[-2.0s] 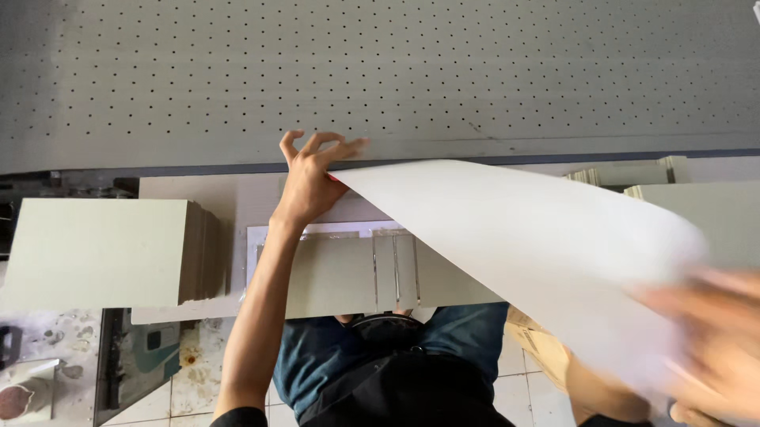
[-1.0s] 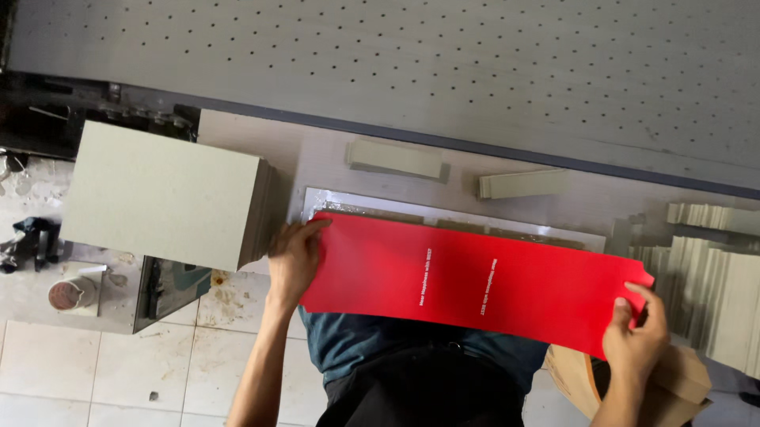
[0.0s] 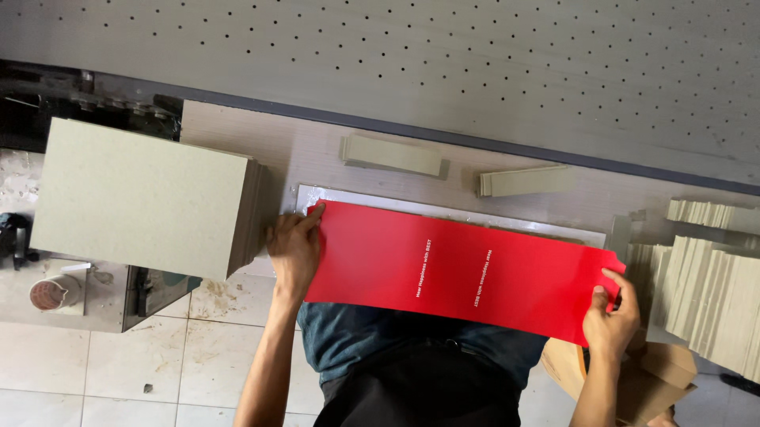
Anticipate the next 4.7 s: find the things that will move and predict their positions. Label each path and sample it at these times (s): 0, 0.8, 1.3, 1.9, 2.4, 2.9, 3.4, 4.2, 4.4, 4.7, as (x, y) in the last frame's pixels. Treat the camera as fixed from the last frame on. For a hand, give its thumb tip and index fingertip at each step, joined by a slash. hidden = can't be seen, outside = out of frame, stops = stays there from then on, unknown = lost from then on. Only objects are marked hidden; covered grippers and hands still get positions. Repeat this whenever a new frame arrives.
red cover sheet with white back: (461, 272) (489, 265) (488, 269) (487, 269) (505, 283) (498, 305) (505, 309) (493, 301) (491, 299) (530, 300)
left hand: (314, 238)/(323, 214) (304, 222)/(312, 216) (304, 220)/(310, 217) (306, 218)/(311, 216) (408, 246)/(402, 221) (389, 247)/(378, 216) (442, 259)/(449, 231) (407, 322)/(414, 268) (352, 309)/(389, 271) (353, 275)/(373, 266)
right hand: (605, 299)/(604, 279) (594, 283)/(593, 258) (591, 285)/(589, 257) (591, 282)/(587, 256) (519, 261)/(549, 242) (540, 271)/(579, 252) (441, 355)/(458, 311) (459, 355)/(464, 322) (493, 321)/(509, 291) (570, 317)/(572, 308)

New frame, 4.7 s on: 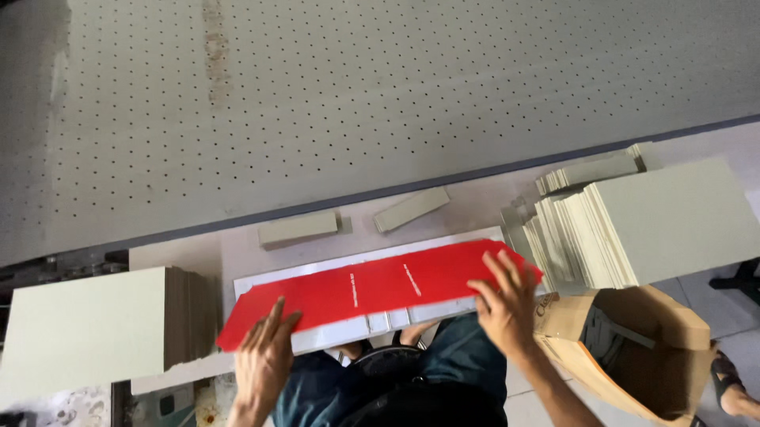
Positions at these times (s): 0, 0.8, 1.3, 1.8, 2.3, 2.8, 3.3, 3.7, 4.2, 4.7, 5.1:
red cover sheet with white back: (382, 286) (446, 109) stops
large grey cardboard panel: hidden (82, 320) (76, 349) (283, 333) (306, 327) (308, 321) stops
large grey cardboard panel: hidden (671, 201) (675, 221) (494, 276) (456, 292) (452, 287) stops
narrow grey cardboard strip: hidden hidden hidden hidden hidden hidden (297, 226) (297, 222) (372, 299) (371, 307) (372, 307)
narrow grey cardboard strip: hidden hidden hidden hidden hidden hidden (409, 208) (408, 209) (397, 292) (392, 300) (392, 299)
left hand: (285, 335)/(299, 321) (207, 179)/(158, 141) (132, 353)/(116, 334) (227, 355)/(223, 350) (269, 346)/(250, 339) (359, 323)/(352, 295) (345, 286)/(338, 259) (300, 245)/(297, 224) (388, 324)/(359, 312) (386, 328)/(380, 297) (380, 322)/(379, 288)
right hand: (481, 302)/(473, 293) (532, 128)/(556, 93) (659, 275)/(661, 253) (579, 296)/(580, 284) (495, 305)/(511, 289) (418, 305)/(424, 276) (413, 267)/(419, 230) (422, 224)/(419, 204) (392, 313)/(404, 286) (387, 321)/(398, 293) (394, 340)/(390, 300)

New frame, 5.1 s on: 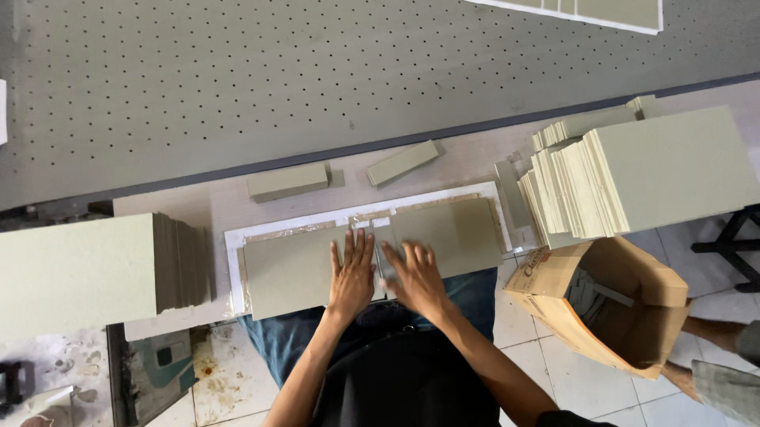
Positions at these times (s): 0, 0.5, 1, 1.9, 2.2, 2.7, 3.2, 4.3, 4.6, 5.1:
left hand: (374, 275)/(373, 242) (373, 274)/(372, 242) (369, 271)/(371, 239) (372, 263)/(371, 236) (376, 261)/(368, 229) (366, 254)/(360, 227) (319, 250)/(302, 223) (320, 249)/(298, 223) (320, 250)/(296, 223) (318, 248)/(290, 223)
right hand: (387, 292)/(384, 254) (394, 299)/(381, 250) (381, 304)/(379, 241) (378, 310)/(367, 235) (380, 260)/(385, 222) (391, 242)/(393, 211) (441, 215)/(462, 188) stops

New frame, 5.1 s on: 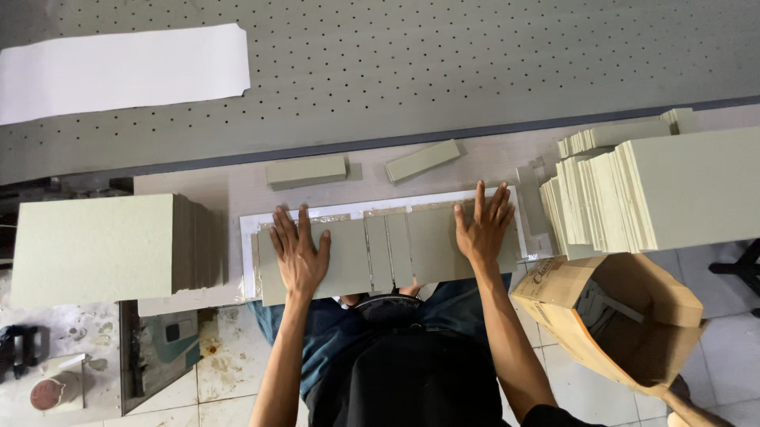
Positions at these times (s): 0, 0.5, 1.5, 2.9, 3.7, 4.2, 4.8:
red cover sheet with white back: (121, 71) (121, 71) (121, 71) outside (264, 213) (267, 241) (278, 224)
left hand: (331, 239)/(304, 212) (331, 240)/(303, 213) (330, 240)/(301, 212) (405, 142)/(394, 96) (320, 185)/(321, 174) (251, 255)/(247, 250) (263, 264)/(263, 239)
right hand: (457, 216)/(482, 191) (457, 217)/(477, 191) (458, 216)/(483, 189) (439, 189)/(484, 146) unknown

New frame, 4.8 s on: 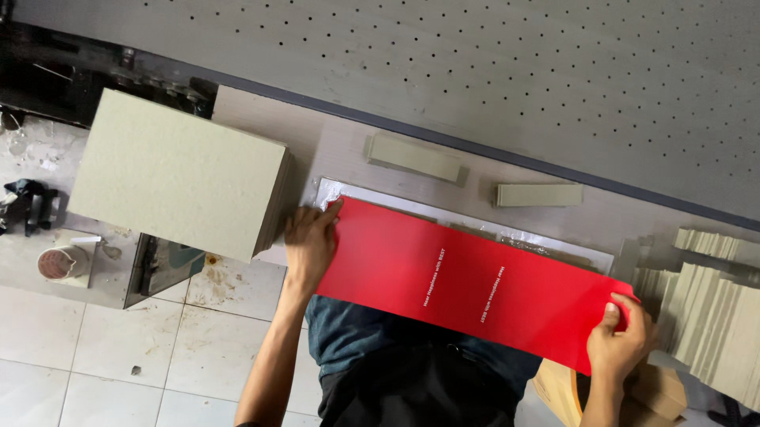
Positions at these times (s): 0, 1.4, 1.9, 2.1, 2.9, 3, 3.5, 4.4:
red cover sheet with white back: (465, 285) (464, 277) (462, 275) (465, 275) (463, 277) (462, 274) (459, 273) (492, 242)
left hand: (330, 234)/(340, 208) (328, 228)/(335, 213) (322, 220)/(323, 214) (333, 225)/(332, 212) (394, 244)/(391, 212) (384, 237)/(375, 205) (464, 274)/(475, 246) (386, 223)/(392, 219)
right hand: (616, 316)/(616, 304) (602, 294)/(599, 285) (596, 287)/(595, 277) (602, 285)/(594, 276) (567, 295)/(597, 280) (571, 292)/(605, 280) (448, 279)/(474, 247) (596, 292)/(601, 282)

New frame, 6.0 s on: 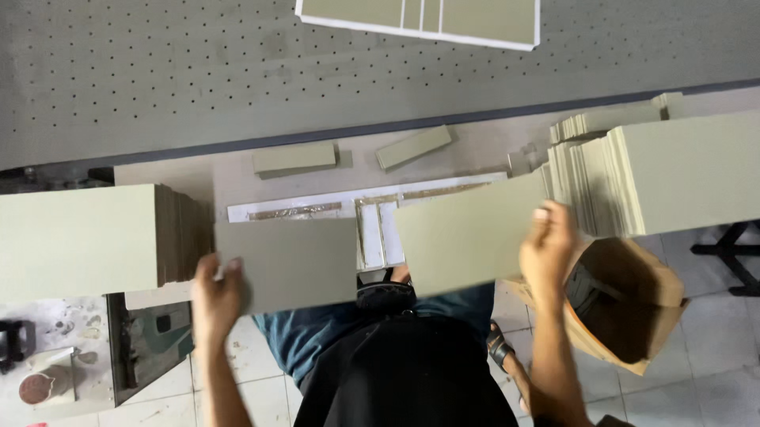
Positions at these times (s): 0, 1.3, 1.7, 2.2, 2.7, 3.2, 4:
large grey cardboard panel: (287, 263) (301, 250) stops
large grey cardboard panel: (475, 235) (451, 228) stops
narrow grey cardboard strip: hidden (293, 156) (293, 156) (293, 156) (293, 156) (299, 146) (366, 246)
narrow grey cardboard strip: hidden (413, 145) (413, 145) (413, 145) (413, 145) (412, 144) (392, 238)
left hand: (231, 269)/(230, 269) (356, 255)/(347, 225) (359, 258)/(351, 227) (359, 251)/(350, 222) (350, 225)/(332, 190) (314, 171)/(308, 147) (379, 243)/(354, 244)
right hand: (552, 220)/(551, 213) (410, 238)/(424, 205) (411, 238)/(424, 205) (410, 239)/(424, 206) (415, 211)/(432, 174) (430, 160)/(427, 137) (402, 257)/(410, 266)

